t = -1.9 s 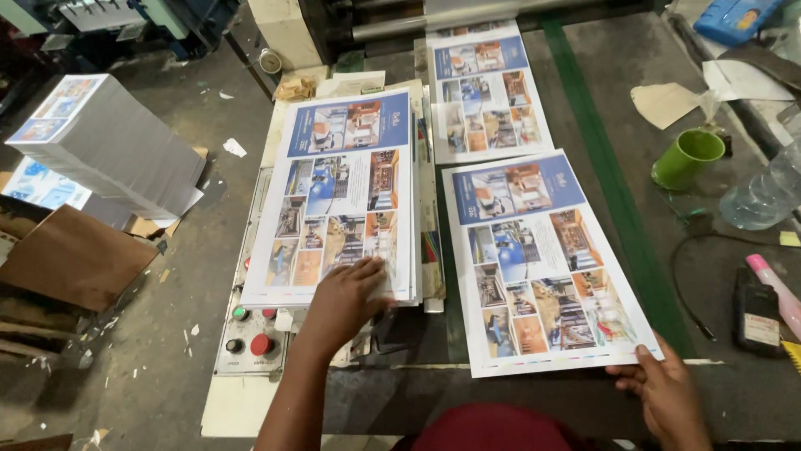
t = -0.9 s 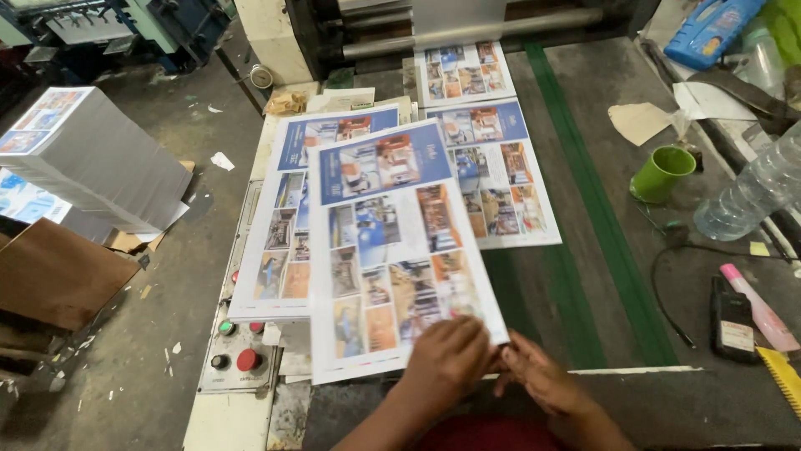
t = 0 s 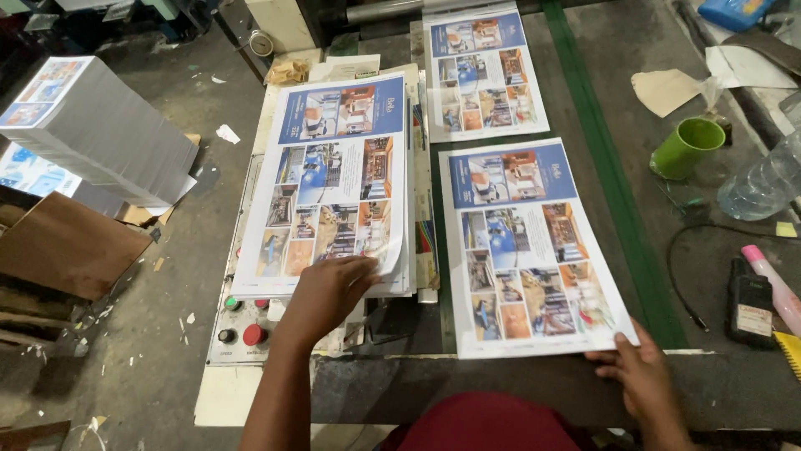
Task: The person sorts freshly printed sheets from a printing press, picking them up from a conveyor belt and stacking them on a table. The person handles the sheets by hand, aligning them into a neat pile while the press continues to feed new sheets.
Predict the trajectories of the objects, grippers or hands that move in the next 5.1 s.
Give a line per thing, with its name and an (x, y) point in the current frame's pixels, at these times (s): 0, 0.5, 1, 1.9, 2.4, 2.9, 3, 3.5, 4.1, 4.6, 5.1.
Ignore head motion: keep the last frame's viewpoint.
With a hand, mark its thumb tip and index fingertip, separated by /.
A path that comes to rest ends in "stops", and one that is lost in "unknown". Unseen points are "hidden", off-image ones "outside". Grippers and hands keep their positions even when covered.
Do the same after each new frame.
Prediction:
printed sheet with blue header: (526, 244) (460, 50) (460, 50) (460, 50) (460, 50) (460, 50) (460, 50) (460, 50) hidden hidden hidden
printed sheet with blue header: (332, 182) (332, 177) (402, 224) (518, 242) (492, 127) stops
printed sheet with blue header: hidden hidden (293, 189) (334, 182) (313, 184) (391, 229) (417, 232) (520, 256) (477, 72) stops
printed sheet with blue header: hidden hidden hidden hidden hidden (292, 193) (292, 193) (292, 193) (325, 183) (323, 189) (462, 225)
left hand: (377, 282)/(373, 273) (358, 264)/(356, 260) (501, 346)/(490, 325) (380, 284)/(377, 271) (355, 272)/(355, 266) (496, 347)/(485, 320) (454, 314)/(452, 307) (382, 294)/(376, 268) (357, 273)/(351, 266) (380, 252)/(377, 260) (446, 308)/(440, 290)
right hand: (619, 335)/(617, 317) (580, 278)/(594, 265) (507, 315)/(489, 300) (601, 321)/(602, 303) (572, 271)/(590, 256) (518, 308)/(505, 293) (547, 304)/(533, 287) (629, 334)/(628, 316) (580, 262)/(601, 248) (504, 306)/(493, 289) (569, 303)/(552, 301)

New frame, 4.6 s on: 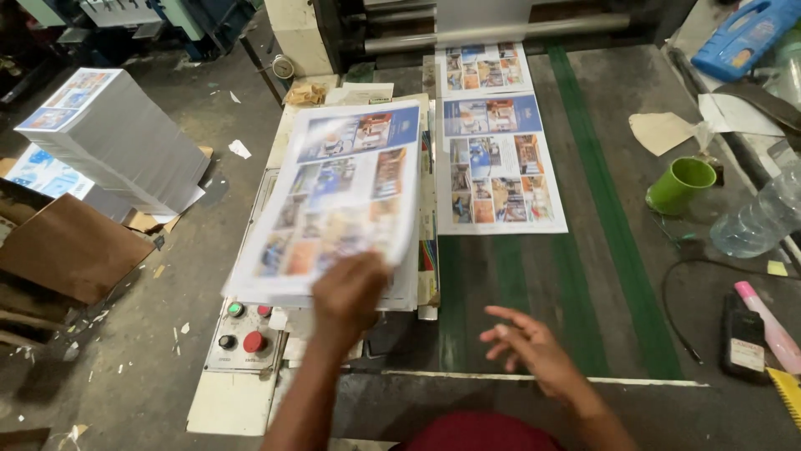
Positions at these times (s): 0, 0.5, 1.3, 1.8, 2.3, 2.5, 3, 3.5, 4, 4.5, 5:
printed sheet with blue header: (338, 200) (467, 241) (505, 210) (484, 100) (484, 100) (484, 100) (484, 100) (484, 100) (484, 100) hidden hidden
printed sheet with blue header: hidden (327, 202) (341, 200) (377, 228) (500, 250) (529, 262) (504, 219) (442, 88) stops
printed sheet with blue header: hidden hidden hidden (337, 206) (337, 206) (337, 206) (337, 203) (370, 232) (485, 236) (500, 242) (453, 79)
printed sheet with blue header: hidden hidden hidden hidden hidden hidden hidden (285, 229) (339, 214) (341, 212) (328, 213)
left hand: (385, 265)/(382, 273) (447, 324)/(441, 306) (357, 278)/(353, 275) (457, 323)/(452, 311) (402, 302)/(390, 275) (383, 317)/(370, 277) (362, 281)/(359, 279) (452, 319)/(447, 310) (419, 312)/(412, 292) (375, 298)/(375, 288) (368, 307)/(370, 297)
right hand: (503, 326)/(492, 309) (567, 327)/(550, 324) (563, 272)/(556, 270) (495, 336)/(480, 321) (593, 334)/(577, 334) (609, 350)/(598, 349) (558, 283)/(550, 278) (504, 327)/(490, 315) (587, 325)/(570, 323) (583, 324)/(576, 324) (561, 284)/(556, 283)

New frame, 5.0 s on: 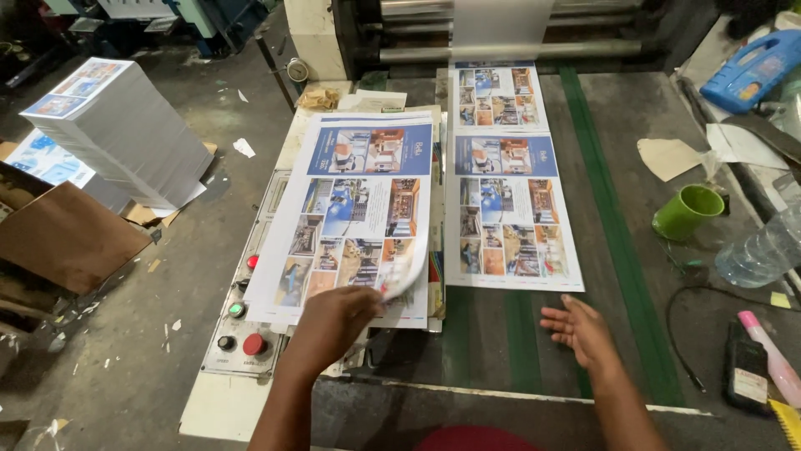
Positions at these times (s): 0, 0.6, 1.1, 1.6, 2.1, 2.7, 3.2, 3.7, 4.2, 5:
printed sheet with blue header: (357, 215) (439, 240) (539, 261) (516, 223) (534, 115) (534, 115) (534, 115) (534, 115) (534, 115) hidden
printed sheet with blue header: hidden (318, 226) (368, 208) (369, 213) (423, 243) (553, 288) (543, 255) (554, 187) stops
printed sheet with blue header: hidden hidden hidden hidden (307, 207) (307, 207) (360, 208) (358, 207) (365, 210) (540, 255)
left hand: (380, 312)/(382, 303) (497, 352)/(490, 323) (401, 319)/(392, 290) (388, 304)/(388, 296) (485, 346)/(481, 328) (406, 328)/(382, 278) (388, 312)/(380, 296) (386, 308)/(378, 289) (397, 283)/(400, 282) (389, 319)/(373, 280)
right hand: (567, 299)/(561, 298) (511, 332)/(497, 343) (618, 356)/(610, 351) (567, 297)/(561, 294) (495, 355)/(481, 342) (623, 375)/(609, 374) (574, 332)/(566, 325) (552, 327)/(548, 315) (499, 339)/(486, 324) (626, 350)/(619, 341)

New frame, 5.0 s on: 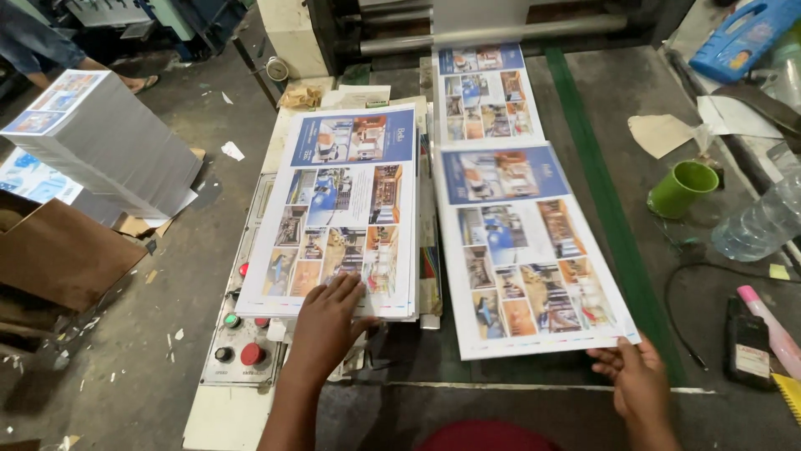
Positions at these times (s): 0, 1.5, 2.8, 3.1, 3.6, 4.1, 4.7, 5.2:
printed sheet with blue header: (528, 247) (482, 48) (482, 48) (482, 48) hidden hidden hidden hidden
printed sheet with blue header: (340, 207) (464, 216) (478, 55) (478, 55) (478, 55) (478, 55) (478, 55) hidden
printed sheet with blue header: hidden (327, 210) (341, 201) (439, 216) (521, 236) (499, 187) (496, 100) (496, 100)
printed sheet with blue header: hidden hidden hidden (320, 226) (350, 216) (342, 221) (449, 225) (532, 257)
left hand: (377, 322)/(359, 283) (487, 339)/(481, 317) (370, 304)/(371, 282) (497, 343)/(492, 317) (390, 329)/(378, 294) (370, 311)/(369, 297) (487, 348)/(482, 321) (400, 325)/(371, 278)
right hand: (621, 336)/(613, 328) (532, 310)/(520, 301) (506, 300)/(495, 290) (508, 319)/(497, 309) (587, 313)/(579, 310) (555, 260)/(549, 258) (526, 315)/(515, 309) (597, 338)/(590, 332)

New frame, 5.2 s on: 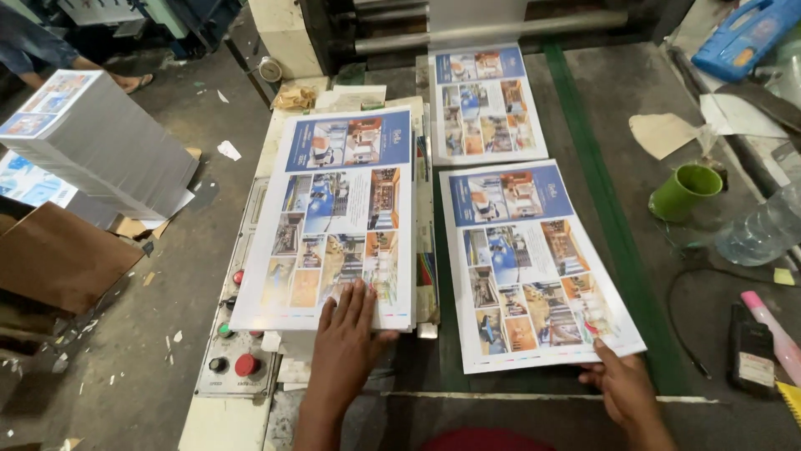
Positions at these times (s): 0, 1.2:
printed sheet with blue header: (532, 263) (493, 150)
left hand: (397, 335)/(366, 287) (390, 299)/(387, 303)
right hand: (598, 343)/(591, 337) (505, 329)/(490, 312)

